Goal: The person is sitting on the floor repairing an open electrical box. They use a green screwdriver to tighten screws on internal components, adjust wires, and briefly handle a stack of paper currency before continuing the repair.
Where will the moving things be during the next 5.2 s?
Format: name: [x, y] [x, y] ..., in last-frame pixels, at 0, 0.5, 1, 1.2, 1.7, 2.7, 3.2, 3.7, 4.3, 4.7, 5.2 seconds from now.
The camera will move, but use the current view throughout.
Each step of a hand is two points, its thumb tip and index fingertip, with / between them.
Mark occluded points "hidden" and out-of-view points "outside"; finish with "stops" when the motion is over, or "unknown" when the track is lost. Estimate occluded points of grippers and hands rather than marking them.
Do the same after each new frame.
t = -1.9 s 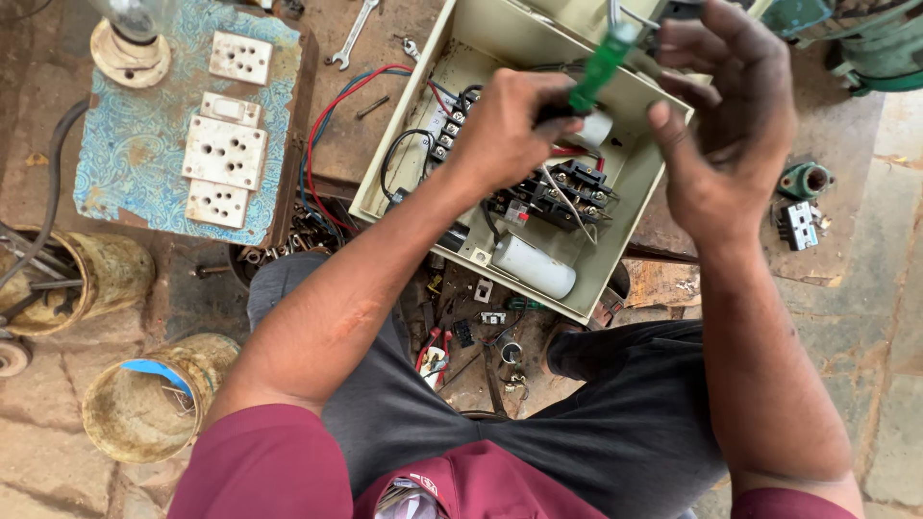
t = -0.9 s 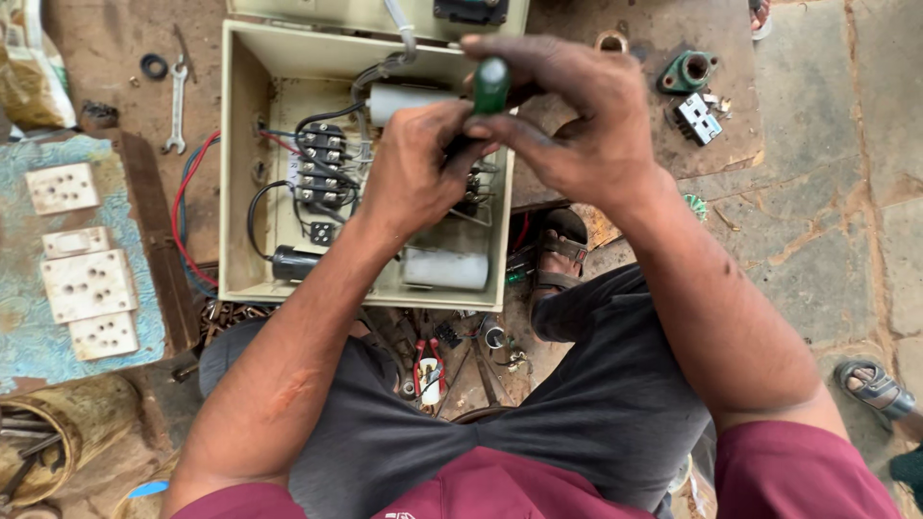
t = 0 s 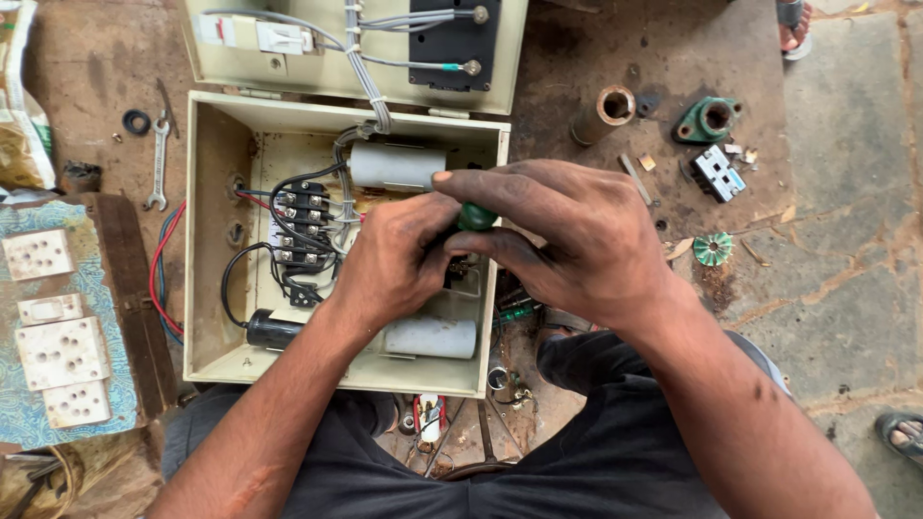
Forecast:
green-handled screwdriver: [476, 216] [458, 209] [465, 200] [473, 216] [467, 228] [481, 219] [484, 226] [473, 190] [454, 124] [421, 93] [421, 93]
stack of banknotes: hidden hidden hidden hidden hidden hidden hidden hidden [703, 89] [459, 202] [425, 210]
left hand: [457, 236]/[468, 218] [451, 230]/[463, 204] [461, 233]/[461, 211] [460, 238]/[459, 221] [484, 242]/[479, 224] [480, 235]/[474, 213] [483, 235]/[480, 217] [490, 224]/[476, 204] [470, 179]/[458, 161] [414, 199]/[445, 193] [399, 224]/[432, 200]
right hand: [462, 248]/[447, 177] [455, 223]/[469, 130] [443, 228]/[452, 163] [446, 234]/[447, 184] [463, 247]/[446, 210] [469, 253]/[445, 220] [511, 256]/[487, 174] outside [724, 97]/[730, 96] [474, 217]/[473, 197] [443, 223]/[454, 194]

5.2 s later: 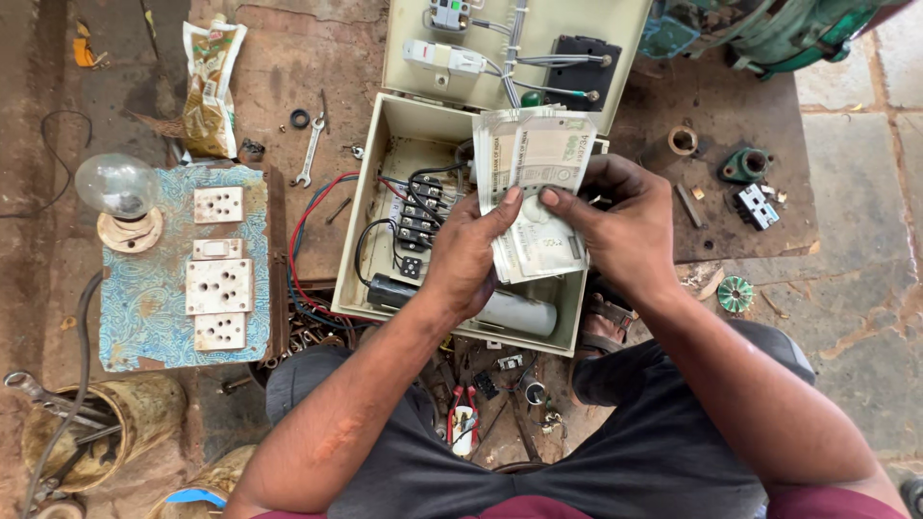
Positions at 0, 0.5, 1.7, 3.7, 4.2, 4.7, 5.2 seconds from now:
green-handled screwdriver: [532, 101] [532, 101] [532, 101] [532, 101] [532, 101] [532, 101] [521, 139]
stack of banknotes: [534, 187] [522, 172] [543, 147] hidden hidden hidden hidden
left hand: [516, 193]/[535, 186] [504, 186]/[514, 175] [501, 184]/[506, 184] [455, 144]/[456, 141] [487, 153]/[486, 142] [499, 161]/[492, 148] [533, 155]/[516, 154]
right hand: [548, 195]/[557, 178] [570, 186]/[569, 158] [584, 155]/[579, 136] [521, 402]/[500, 376] [462, 514]/[438, 494] outside [590, 139]/[590, 135]

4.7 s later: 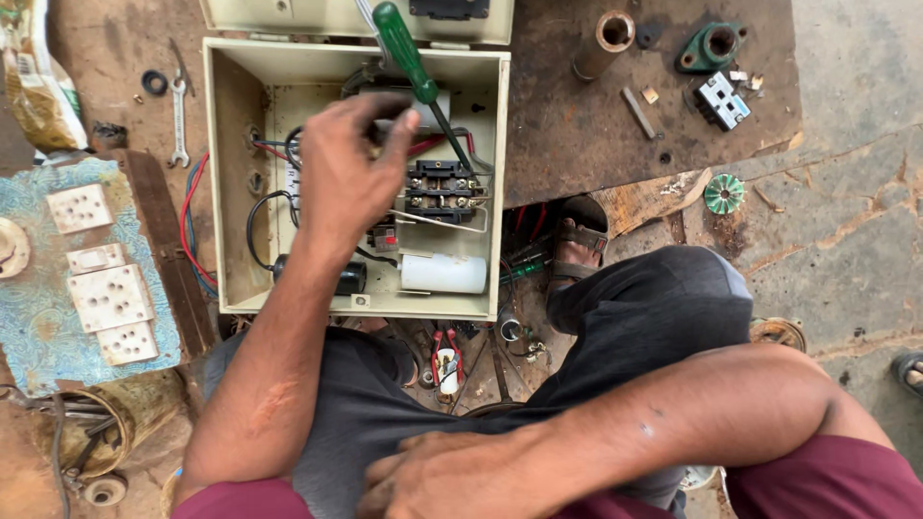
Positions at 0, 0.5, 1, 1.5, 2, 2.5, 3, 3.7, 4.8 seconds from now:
green-handled screwdriver: [423, 87] [441, 82] [306, 75] [563, 41] [549, 52] [437, 76] [507, 88] [608, 119] [621, 274]
black contactor with metal base plate: [441, 193] [441, 193] [441, 193] [442, 196] [438, 191] [421, 175] [402, 140] [521, 168] [529, 325]
left hand: [419, 114]/[409, 96] [461, 97]/[444, 97] [344, 80]/[339, 55] [451, 249]/[442, 141] [401, 223]/[434, 148] [399, 210]/[396, 133] [433, 184]/[366, 104] [273, 250]/[382, 157] [531, 359]/[533, 288]
right hand: outside [496, 88]/[495, 83] [482, 143]/[460, 97] [539, 44]/[541, 57] [507, 99]/[555, 78] [485, 163]/[509, 132] [471, 178]/[477, 92] [587, 163]/[575, 101] [570, 310]/[609, 264]

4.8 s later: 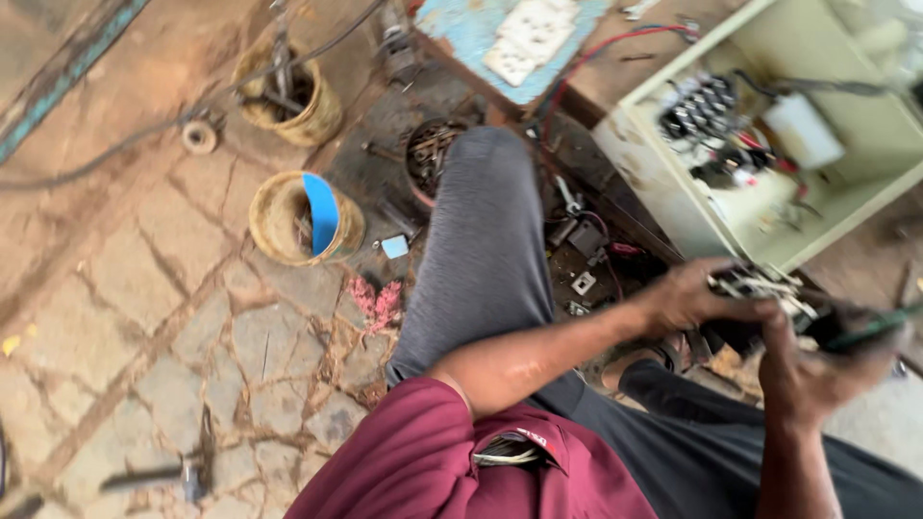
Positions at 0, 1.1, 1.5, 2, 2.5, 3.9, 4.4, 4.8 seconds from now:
green-handled screwdriver: [873, 329] outside outside [901, 287] [608, 251] hidden [854, 329] outside
black contactor with metal base plate: [757, 300] [741, 243] [688, 169] [693, 180] [615, 145] [541, 182] [642, 204] [678, 223]
left hand: [758, 314]/[758, 289] [723, 195]/[746, 202] [654, 138]/[685, 133] [654, 134]/[688, 123] [581, 111]/[626, 97] [501, 137]/[546, 129] [631, 149]/[669, 162] [678, 166]/[711, 188]
right hand: [777, 323]/[858, 319] outside outside outside [592, 261]/[600, 263] [600, 253]/[606, 249] [846, 345]/[839, 339] outside

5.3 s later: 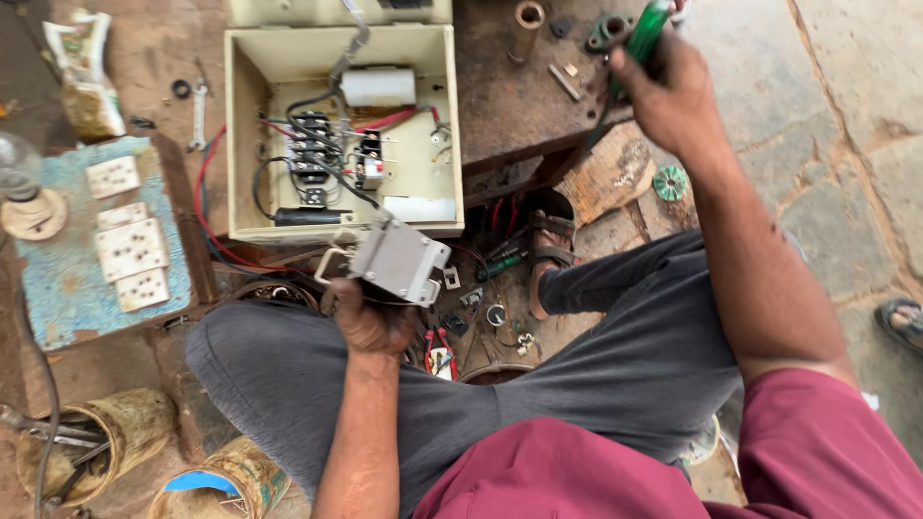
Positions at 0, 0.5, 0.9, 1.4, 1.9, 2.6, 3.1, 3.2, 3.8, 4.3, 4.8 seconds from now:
green-handled screwdriver: [632, 61] [640, 65] outside outside outside [676, 121] [784, 0] [793, 19] [641, 353] [521, 362] [511, 341]
black contactor with metal base plate: [394, 262] [397, 277] [393, 280] [368, 286] [387, 274] [367, 268] [547, 110] [547, 95] [511, 97] stops
folded banknote: hidden hidden hidden hidden hidden [615, 17] outside outside [514, 332] hidden hidden
left hand: [336, 284]/[384, 240] [357, 297]/[382, 255] [353, 300]/[369, 263] [326, 302]/[346, 262] [352, 295]/[371, 258] [346, 284]/[344, 249] [574, 136]/[518, 89] [544, 120]/[519, 70] [551, 220]/[550, 185] [506, 318]/[502, 280] [499, 321]/[490, 292]
right hand: [617, 53]/[614, 47] [648, 9]/outside outside outside outside [687, 12]/[679, 11] outside outside [554, 319]/[534, 297] [526, 485]/[525, 471] [482, 458]/[485, 443]

